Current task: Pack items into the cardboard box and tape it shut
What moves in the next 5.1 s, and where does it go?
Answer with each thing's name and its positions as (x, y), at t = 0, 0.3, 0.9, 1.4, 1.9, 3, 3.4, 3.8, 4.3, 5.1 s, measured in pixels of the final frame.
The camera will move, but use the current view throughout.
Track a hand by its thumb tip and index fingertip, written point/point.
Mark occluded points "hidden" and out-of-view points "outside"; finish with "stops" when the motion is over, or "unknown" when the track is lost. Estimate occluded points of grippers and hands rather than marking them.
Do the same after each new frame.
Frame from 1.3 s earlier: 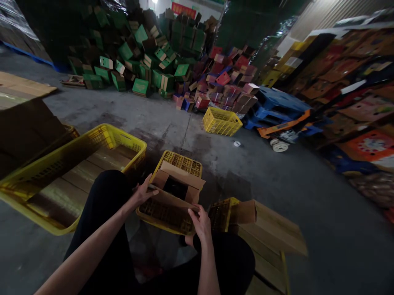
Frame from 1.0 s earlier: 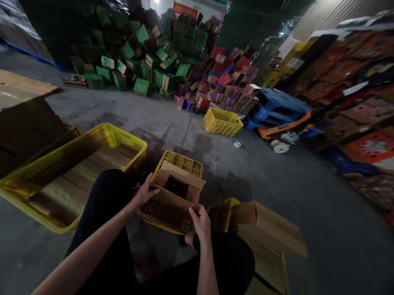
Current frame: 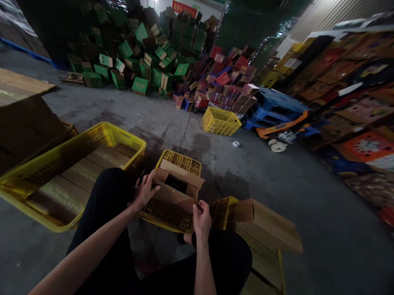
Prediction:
left hand: (157, 185)/(154, 170) (157, 185)/(154, 170) (158, 185)/(155, 171) (158, 185)/(156, 171) (158, 186)/(160, 174) (163, 201)/(167, 187) stops
right hand: (196, 205)/(198, 201) (196, 205)/(197, 201) (195, 205)/(197, 198) (192, 205)/(193, 200) (191, 205)/(192, 199) (189, 206)/(192, 200) (191, 205)/(195, 199) (189, 204)/(197, 198) (188, 204)/(195, 198) (182, 207)/(191, 197)

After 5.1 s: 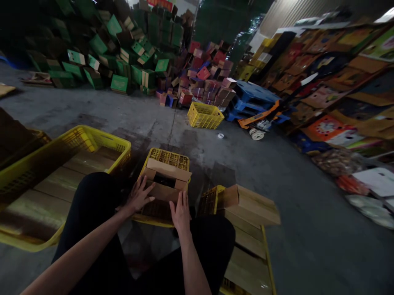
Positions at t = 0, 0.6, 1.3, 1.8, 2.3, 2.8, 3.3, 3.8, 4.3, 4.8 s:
right hand: (172, 201)/(181, 190) (180, 194)/(182, 188) (166, 199)/(169, 189) (171, 195)/(176, 185) (186, 184)/(191, 177) (186, 186)/(189, 176) (192, 180)/(188, 180) (191, 180)/(187, 183) (189, 183)/(186, 185) (187, 185)/(186, 190)

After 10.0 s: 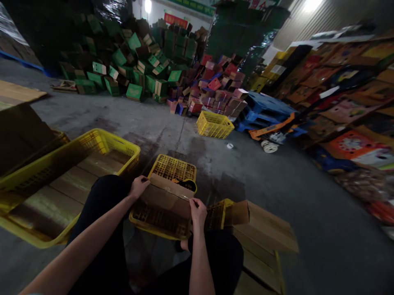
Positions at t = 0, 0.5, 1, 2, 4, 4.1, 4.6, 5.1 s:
left hand: (148, 181)/(149, 181) (148, 180)/(149, 181) (148, 183)/(149, 181) (148, 182)/(148, 179) (156, 191)/(153, 186) (156, 191)/(153, 187) (158, 190)/(154, 186) (159, 190)/(155, 187)

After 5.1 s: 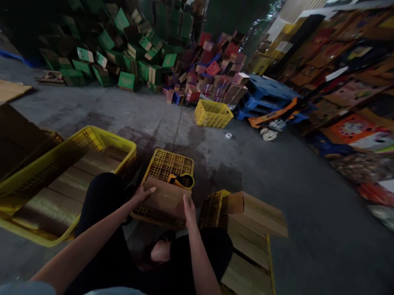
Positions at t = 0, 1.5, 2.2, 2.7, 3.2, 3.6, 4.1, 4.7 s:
left hand: (156, 187)/(152, 183) (155, 185)/(146, 175) (164, 209)/(163, 190) (163, 204)/(160, 185) (153, 193)/(149, 180) (154, 193)/(150, 180) (155, 194)/(149, 182) (161, 203)/(160, 188)
right hand: (185, 195)/(186, 194) (164, 196)/(174, 186) (164, 204)/(176, 187) (169, 214)/(169, 186) (168, 215)/(169, 186) (177, 201)/(193, 191) (179, 202)/(193, 194) (174, 202)/(179, 192)

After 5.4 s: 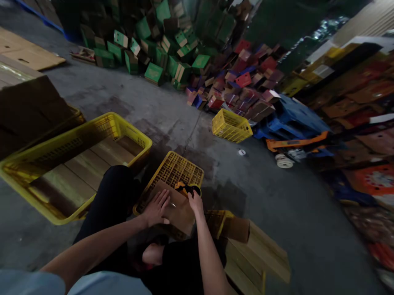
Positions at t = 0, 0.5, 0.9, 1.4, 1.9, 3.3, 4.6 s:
left hand: (170, 224)/(170, 197) (170, 223)/(170, 197) (170, 222)/(171, 197) (163, 207)/(163, 186) (163, 208)/(162, 187) (167, 223)/(169, 198) (164, 221)/(165, 198)

